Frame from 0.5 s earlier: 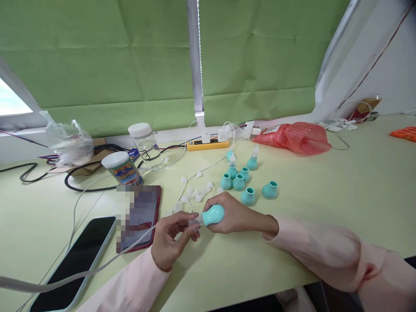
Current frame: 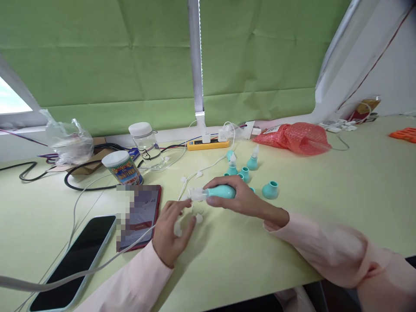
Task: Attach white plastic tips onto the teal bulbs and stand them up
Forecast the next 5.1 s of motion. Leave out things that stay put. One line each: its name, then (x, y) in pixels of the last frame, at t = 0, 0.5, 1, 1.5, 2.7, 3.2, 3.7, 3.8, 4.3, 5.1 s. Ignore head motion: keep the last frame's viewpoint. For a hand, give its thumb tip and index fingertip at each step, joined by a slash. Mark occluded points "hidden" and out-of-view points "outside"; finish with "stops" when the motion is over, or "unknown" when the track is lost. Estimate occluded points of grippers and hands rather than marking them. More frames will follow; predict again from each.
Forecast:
teal bulb: (222, 192) (222, 200) (222, 205) (222, 204) (224, 208) (229, 214) (224, 214) (223, 212) (220, 211) (215, 214)
clear plastic connector: (199, 194) (205, 205) (206, 210) (206, 211) (209, 217) (207, 215) (205, 215) (205, 216) (207, 219) (198, 214)
white plastic tip: (198, 218) (193, 209) (197, 215) (198, 216) (201, 220) (197, 218) (194, 216) (196, 217) (199, 222) (186, 215)
left hand: (194, 220)/(194, 202) (193, 216)/(189, 211) (197, 222)/(198, 212) (195, 224)/(202, 214) (198, 228)/(203, 217) (193, 226)/(199, 216) (192, 222)/(192, 213) (194, 224)/(195, 217) (198, 229)/(199, 228) (194, 223)/(193, 210)
right hand: (206, 205)/(204, 197) (217, 210)/(212, 205) (216, 215)/(212, 213) (212, 220)/(210, 213) (215, 224)/(214, 219) (208, 218)/(212, 224) (205, 220)/(212, 224) (206, 224)/(215, 224) (208, 227)/(214, 225) (202, 225)/(199, 215)

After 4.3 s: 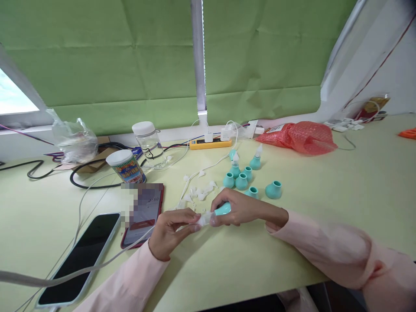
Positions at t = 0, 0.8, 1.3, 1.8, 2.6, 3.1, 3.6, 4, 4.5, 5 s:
teal bulb: (223, 210) (218, 214) (225, 214) (273, 166) (264, 174) stops
clear plastic connector: (210, 218) (201, 213) (212, 209) (273, 154) (270, 160) (268, 164) stops
white plastic tip: (202, 221) (189, 214) (203, 209) (273, 147) (271, 154) (271, 159) stops
clear plastic connector: hidden hidden hidden (225, 193) (225, 193) (217, 190) (207, 212) (207, 220) stops
left hand: (201, 228)/(202, 227) (197, 222)/(196, 209) (195, 226)/(193, 195) (193, 218)/(192, 210) (197, 218)/(198, 220) (198, 219)/(204, 215) (195, 218)/(200, 215) (201, 225)/(209, 225) (201, 224)/(209, 221) (200, 225)/(209, 217)
right hand: (210, 226)/(217, 225) (205, 224)/(202, 214) (211, 218)/(210, 213) (274, 156)/(279, 154) (251, 164)/(245, 155) (230, 197)/(223, 203) (204, 208)/(211, 209) (203, 210)/(212, 215) (203, 212)/(210, 216) (205, 215)/(207, 216)

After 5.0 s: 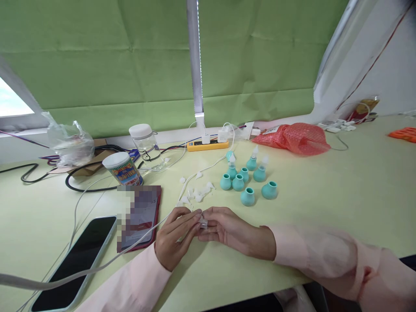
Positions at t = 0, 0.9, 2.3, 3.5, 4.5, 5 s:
clear plastic connector: (203, 222) (201, 222) (200, 222) (198, 221) (198, 221) (194, 217)
left hand: (197, 227)/(206, 218) (199, 228)/(206, 216) (199, 228)/(202, 220) (196, 227)/(198, 224) (199, 229)/(200, 217) (196, 223)/(195, 214)
right hand: (202, 217)/(204, 217) (201, 209)/(203, 214) (199, 216)/(202, 215) (200, 219)/(200, 218) (200, 210)/(198, 217) (233, 196)/(227, 185)

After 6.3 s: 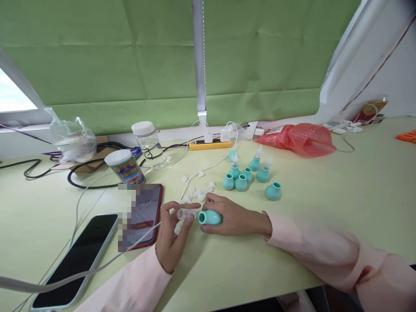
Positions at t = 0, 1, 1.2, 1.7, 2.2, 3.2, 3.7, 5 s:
teal bulb: (211, 218) (206, 233) (207, 237) (213, 247) (205, 237) (207, 245) (207, 245) (216, 217)
clear plastic connector: (187, 214) (195, 233) (194, 235) (192, 254) (191, 237) (191, 244) (189, 240) (201, 211)
left hand: (190, 215)/(183, 210) (193, 218)/(191, 240) (191, 219)/(187, 246) (199, 244)/(192, 260) unknown
right hand: (204, 230)/(204, 220) (206, 238)/(209, 228) (203, 242)/(209, 236) (200, 261)/(208, 257) (206, 241)/(201, 234) (195, 266)/(204, 254) (191, 239)/(195, 245) (203, 217)/(205, 217)

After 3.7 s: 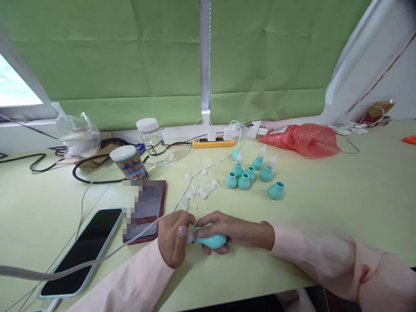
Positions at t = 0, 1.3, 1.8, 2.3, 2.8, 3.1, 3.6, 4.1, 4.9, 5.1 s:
teal bulb: (213, 239) (221, 213) (221, 208) (219, 209) (220, 208) (224, 216) (222, 218) (227, 212) (278, 163) (279, 163)
clear plastic connector: (194, 235) (205, 208) (204, 206) (204, 207) (206, 208) (206, 211) (204, 213) (213, 212) (280, 154) (284, 155)
white plastic tip: (190, 195) (189, 198) (191, 200) (193, 202) (196, 204) (197, 206) (195, 207) (201, 207) (282, 147) (287, 155)
left hand: (183, 224)/(194, 232) (188, 206)/(195, 206) (191, 200)/(189, 190) (194, 203)/(193, 199) (194, 203)/(193, 201) (197, 205)/(196, 202) (197, 206)/(195, 209) (195, 206)/(200, 200) (191, 223)/(188, 223) (188, 222)/(190, 224)
right hand: (196, 234)/(200, 240) (208, 212)/(209, 213) (208, 215)/(207, 211) (207, 215)/(207, 212) (207, 215)/(210, 216) (208, 218)/(215, 223) (206, 219)/(212, 225) (214, 221)/(212, 218) (277, 147)/(282, 151) (278, 151)/(281, 149)

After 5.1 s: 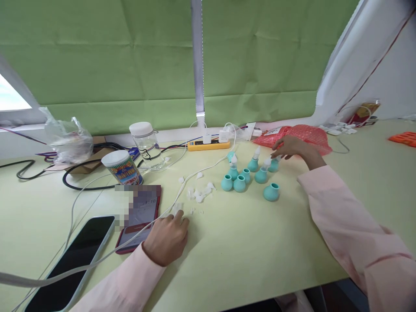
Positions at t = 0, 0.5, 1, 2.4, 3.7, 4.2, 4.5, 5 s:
teal bulb: (273, 165) (284, 177) stops
teal bulb: (231, 157) (231, 157) (231, 157) (231, 157) (231, 157) (228, 155) (226, 131) (221, 211)
clear plastic connector: (278, 157) (296, 187) stops
white plastic tip: (280, 156) (303, 194) stops
clear plastic connector: hidden (190, 216) (189, 216) (193, 215) (200, 226) (195, 217) (195, 215) (198, 219)
left hand: (183, 228)/(185, 230) (190, 219)/(196, 214) (192, 220)/(193, 213) (196, 220)/(192, 209) (199, 223)/(199, 217) (194, 214)/(194, 213) (196, 222)/(192, 214) (200, 222)/(201, 214)
right hand: (272, 152)/(275, 151) (216, 189)/(209, 184) (204, 214)/(204, 216) (199, 222)/(194, 215) (241, 153)/(238, 149) (227, 163)/(227, 155) (226, 140)/(223, 130) (223, 225)/(231, 206)

